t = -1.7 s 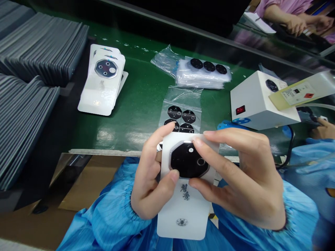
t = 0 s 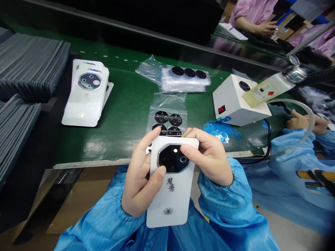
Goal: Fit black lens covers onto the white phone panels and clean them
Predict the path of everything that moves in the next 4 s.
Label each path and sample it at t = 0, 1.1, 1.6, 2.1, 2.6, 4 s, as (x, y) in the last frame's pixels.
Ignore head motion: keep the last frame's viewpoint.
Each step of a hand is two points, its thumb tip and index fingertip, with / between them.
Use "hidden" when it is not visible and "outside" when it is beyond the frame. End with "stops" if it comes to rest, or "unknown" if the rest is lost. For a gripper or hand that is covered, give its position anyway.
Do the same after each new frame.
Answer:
white phone panel with black lens cover: (172, 181) (169, 176) (168, 173) (167, 185) (141, 110) (141, 76)
white phone panel: (86, 96) (86, 96) (86, 96) (86, 96) (86, 96) (99, 83)
blue protective film: (90, 82) (90, 82) (90, 82) (90, 82) (90, 82) (99, 69)
left hand: (167, 163)/(155, 129) (165, 153)/(166, 158) (164, 154)/(165, 163) (167, 147)/(152, 163) (140, 90)/(140, 87) (116, 77)/(88, 35)
right hand: (180, 146)/(187, 153) (168, 154)/(169, 155) (168, 155)/(168, 154) (165, 154)/(177, 164) (182, 110)/(176, 122) (172, 123)/(174, 131)

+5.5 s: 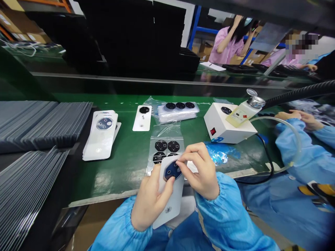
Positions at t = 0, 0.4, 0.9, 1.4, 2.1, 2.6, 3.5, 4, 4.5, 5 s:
white phone panel: (170, 190) (169, 190) (167, 191) (168, 184) (170, 191) (228, 221) (293, 235) (204, 227) (179, 209) (176, 210)
blue protective film: (172, 171) (171, 172) (169, 171) (168, 175) (196, 162) hidden hidden hidden hidden hidden
left hand: (172, 176)/(172, 172) (172, 176)/(173, 165) (169, 177)/(171, 168) (163, 172)/(155, 144) (171, 174)/(147, 145) (239, 197)/(219, 163) (321, 214)/(314, 201) (209, 202)/(177, 158) (180, 191)/(156, 153) (175, 191)/(152, 154)
right hand: (180, 159)/(180, 161) (179, 159)/(179, 164) (175, 167)/(175, 170) (174, 180)/(171, 186) (209, 162)/(213, 166) (214, 147)/(217, 145) (215, 149)/(216, 150) (215, 150)/(214, 150) (199, 188)/(192, 153) (191, 185)/(188, 153)

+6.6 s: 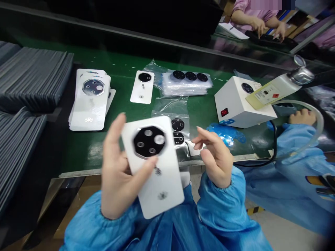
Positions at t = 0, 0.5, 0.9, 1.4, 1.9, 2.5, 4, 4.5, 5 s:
white phone panel: (154, 167) (160, 167) (175, 176) (176, 170) (176, 166) (182, 161) (177, 179) (180, 171) (181, 166)
small white cleaning wipe: (195, 148) (194, 145) (194, 179) (190, 173) (190, 172) (192, 172) (194, 184) stops
left hand: (156, 157)/(125, 118) (162, 153)/(137, 122) (176, 166)/(160, 128) (179, 170)/(165, 132) (177, 171)/(171, 133) (174, 171)/(176, 138) (180, 181)/(162, 140) (179, 179)/(170, 144) unknown
right hand: (200, 149)/(197, 130) (189, 142)/(189, 142) (194, 168)/(194, 170) (181, 164)/(176, 169) (181, 164)/(176, 167) (181, 163)/(177, 167) (188, 180)/(184, 180) (186, 173)/(180, 178) (183, 173)/(177, 174)

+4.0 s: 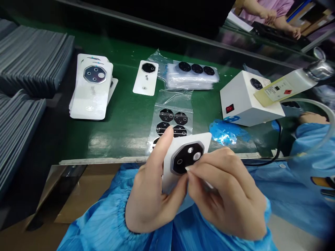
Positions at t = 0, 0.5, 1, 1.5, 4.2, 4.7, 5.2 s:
white phone panel: (182, 171) (185, 163) (186, 158) (188, 154) (181, 177) (181, 186) (179, 186)
small white cleaning wipe: (199, 177) (200, 178) (200, 178) (200, 177) (218, 172) (196, 160) (184, 153)
left hand: (184, 173)/(169, 128) (182, 172)/(178, 133) unknown
right hand: (193, 172)/(190, 172) (191, 166)/(184, 169) (187, 165)/(182, 166) (187, 163)/(181, 167) (206, 164)/(211, 172) (198, 143)/(196, 145) (184, 131)/(184, 130)

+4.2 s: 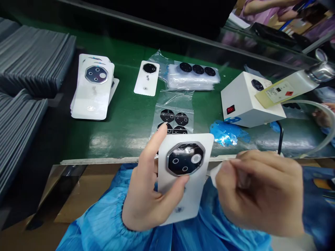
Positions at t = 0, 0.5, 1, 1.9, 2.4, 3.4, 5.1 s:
white phone panel: (182, 178) (183, 187) (181, 188) (177, 189) (177, 189) (177, 189) (169, 166)
small white cleaning wipe: (219, 173) (197, 161) (185, 153) stops
black octagonal lens cover: (179, 130) (179, 130) (179, 130) (179, 130) (179, 130) hidden (195, 124)
left hand: (182, 174)/(163, 126) (183, 175)/(160, 120) unknown
right hand: (208, 165)/(212, 173) (199, 144)/(197, 146) (185, 132)/(185, 131) (186, 135)/(184, 128) (187, 135)/(185, 128) (185, 135)/(185, 129) (194, 132)/(199, 118)

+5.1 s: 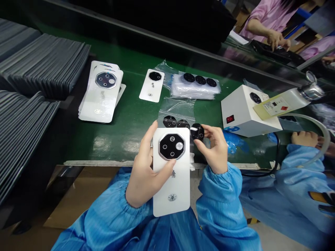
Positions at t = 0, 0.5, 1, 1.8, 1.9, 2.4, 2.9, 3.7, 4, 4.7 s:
white phone panel: (172, 172) (175, 179) (175, 181) (176, 183) (177, 183) (177, 185) (179, 186) (183, 187) (183, 188) (184, 190)
black octagonal lens cover: (197, 132) (181, 154) (182, 158) (184, 161) (184, 162) (183, 163) (185, 162) (186, 166) (186, 166) (187, 164)
left hand: (176, 157)/(154, 123) (168, 154)/(167, 129) (168, 157)/(169, 131) (169, 160)/(173, 134) (169, 161)/(172, 135) (167, 163)/(170, 133) (170, 163)/(169, 131) (170, 170)/(170, 135) (170, 168)/(169, 133) (177, 169)/(168, 129)
right hand: (195, 139)/(200, 126) (180, 166)/(184, 143) (182, 169)/(185, 147) (182, 173)/(189, 150) (181, 175)/(189, 151) (183, 177)/(190, 152) (184, 174)/(190, 149) (186, 179)/(193, 153) (185, 177)/(193, 153) (187, 176)/(192, 150)

